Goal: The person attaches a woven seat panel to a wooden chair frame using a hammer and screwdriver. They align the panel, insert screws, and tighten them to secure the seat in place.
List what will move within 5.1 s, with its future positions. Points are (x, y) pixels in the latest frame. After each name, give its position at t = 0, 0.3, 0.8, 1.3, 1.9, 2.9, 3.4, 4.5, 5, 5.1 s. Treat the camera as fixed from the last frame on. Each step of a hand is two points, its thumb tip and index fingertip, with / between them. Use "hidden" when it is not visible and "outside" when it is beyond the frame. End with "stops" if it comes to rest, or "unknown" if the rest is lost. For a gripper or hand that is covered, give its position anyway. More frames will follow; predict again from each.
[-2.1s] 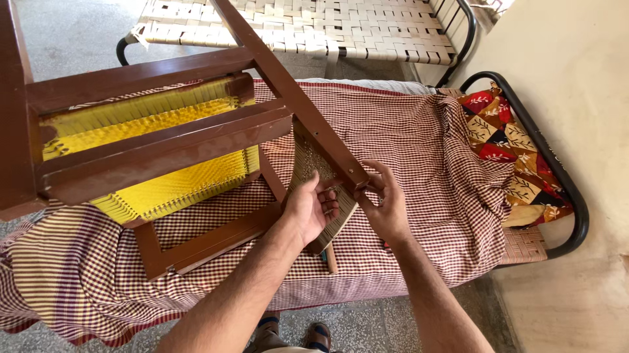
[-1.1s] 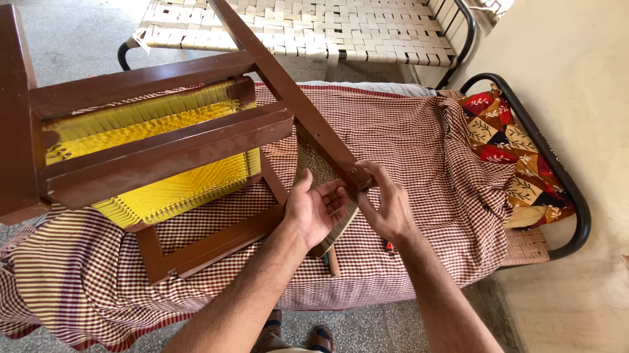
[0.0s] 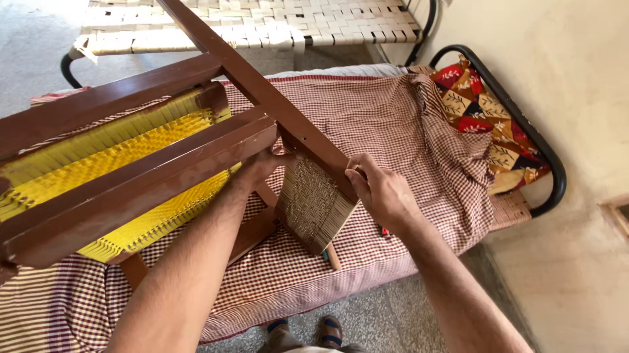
left hand: (300, 162)/(284, 127) (293, 158)/(283, 131) (294, 172)/(266, 153) (322, 175)/(336, 164) (312, 176)/(334, 166) (310, 186)/(337, 165) (312, 184)/(337, 161) (316, 175)/(333, 161) (315, 172)/(338, 156) (316, 172)/(338, 156)
right hand: (353, 173)/(356, 168) (347, 174)/(349, 169) (345, 190)/(348, 167) (346, 182)/(344, 162) (352, 173)/(352, 170) (347, 170)/(352, 170) (340, 196)/(364, 159) (339, 200)/(355, 177) (347, 199)/(357, 192) (348, 197)/(359, 188)

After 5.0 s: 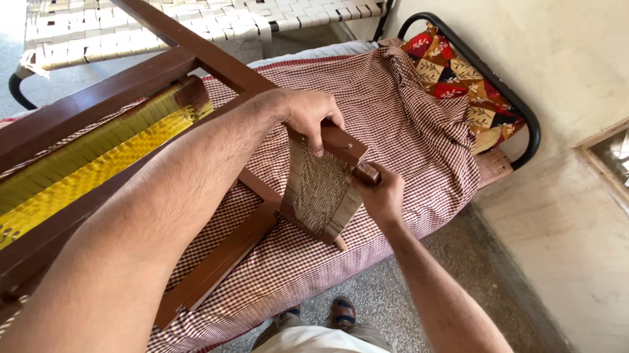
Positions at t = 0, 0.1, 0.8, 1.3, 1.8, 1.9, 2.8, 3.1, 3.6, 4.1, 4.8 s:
left hand: (317, 158)/(336, 139) (317, 157)/(336, 139) (329, 139)/(337, 131) (296, 108)/(310, 110) (295, 120)/(314, 110) (300, 138)/(316, 116) (348, 151)/(348, 146) stops
right hand: (350, 180)/(358, 172) (350, 179)/(359, 168) (350, 182)/(355, 168) (353, 180)/(356, 165) (352, 183)/(355, 165) (348, 183)/(354, 168) (343, 185)/(349, 173) (345, 183)/(354, 161) (341, 191)/(347, 172) (342, 183)/(349, 165) (342, 180)/(348, 167)

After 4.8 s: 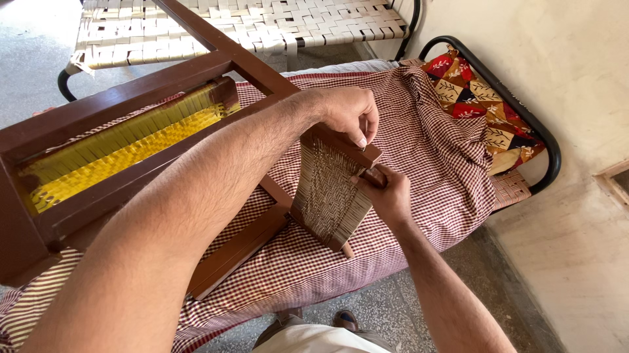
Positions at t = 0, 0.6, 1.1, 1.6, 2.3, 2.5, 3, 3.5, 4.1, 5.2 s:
left hand: (362, 148)/(367, 143) (362, 148)/(367, 143) (364, 147)/(368, 144) (364, 148)/(368, 144) (364, 150)/(367, 146) (364, 150)/(367, 146) (363, 151)/(365, 146) (362, 151)/(363, 146) (334, 168)/(350, 149) (337, 163)/(354, 148)
right hand: (355, 181)/(362, 169) (354, 179)/(361, 170) (353, 180)/(359, 173) (353, 181)/(361, 173) (353, 180)/(360, 172) (354, 179)/(362, 171) (355, 179)/(362, 170) (353, 183)/(361, 170) (350, 185)/(359, 171) (361, 154)/(366, 149)

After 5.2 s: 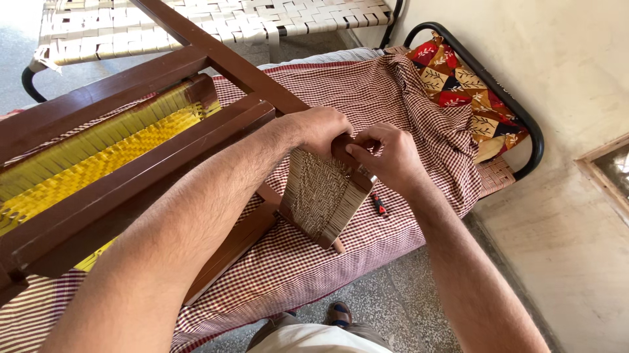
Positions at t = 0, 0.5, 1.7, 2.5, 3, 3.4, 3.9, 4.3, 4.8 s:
left hand: (327, 161)/(344, 144) (326, 163)/(344, 145) (329, 166)/(345, 144) (327, 166)/(345, 144) (330, 168)/(340, 147) (332, 173)/(343, 147) (347, 156)/(356, 144) stops
right hand: (352, 152)/(358, 146) (349, 153)/(355, 147) (350, 154)/(354, 137) (353, 152)/(352, 136) (355, 183)/(362, 160) (356, 187)/(373, 142) (353, 185)/(373, 142) (350, 185)/(355, 168) (354, 186)/(354, 163)

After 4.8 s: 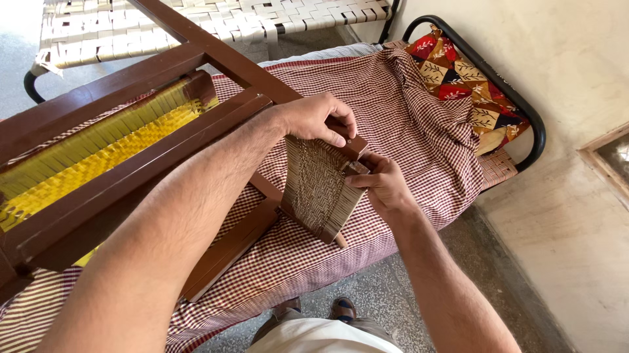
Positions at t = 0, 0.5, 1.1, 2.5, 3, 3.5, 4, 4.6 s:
brown woven panel with wooden edges: (318, 183) (322, 185) (319, 184) (320, 188) (321, 182) (325, 163) (340, 156) (363, 149)
long metal screw: (349, 141) (342, 143) (342, 143) (341, 139) (337, 132) (337, 129) (343, 129) (349, 130)
left hand: (343, 149)/(352, 137) (327, 160)/(304, 145) (354, 171)/(318, 141) (359, 166)/(314, 140) (368, 173)/(322, 157) (357, 160)/(327, 150) (361, 144)/(335, 147) (365, 141)/(340, 144)
right hand: (349, 178)/(349, 156) (351, 177)/(345, 155) (354, 162)/(352, 160) (347, 136)/(345, 146) (342, 130)/(339, 141) (344, 129)/(340, 125) (352, 130)/(345, 130) (358, 125)/(354, 125)

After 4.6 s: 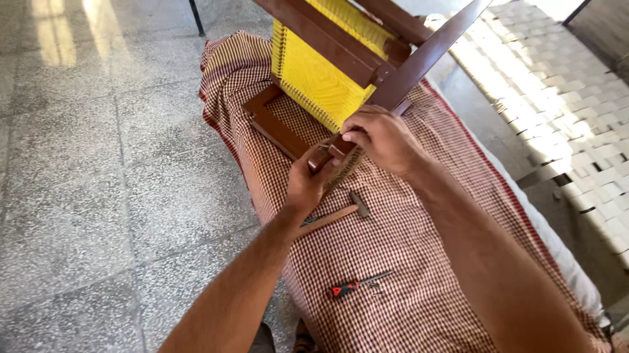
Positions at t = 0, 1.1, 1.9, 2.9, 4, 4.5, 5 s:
brown woven panel with wooden edges: (334, 165) (319, 146) (317, 129) (321, 118) (334, 150) (338, 142) (334, 144)
left hand: (340, 161)/(335, 141) (325, 169)/(336, 130) (324, 164)/(333, 128) (333, 152)/(333, 111) (351, 116)/(365, 123) (369, 107)/(384, 118) (369, 89)/(388, 106)
right hand: (346, 139)/(344, 134) (345, 137)/(347, 127) (345, 142)/(349, 134) (355, 150)/(355, 149) (312, 182)/(317, 180) (322, 172)/(316, 163) (313, 182)/(321, 176)

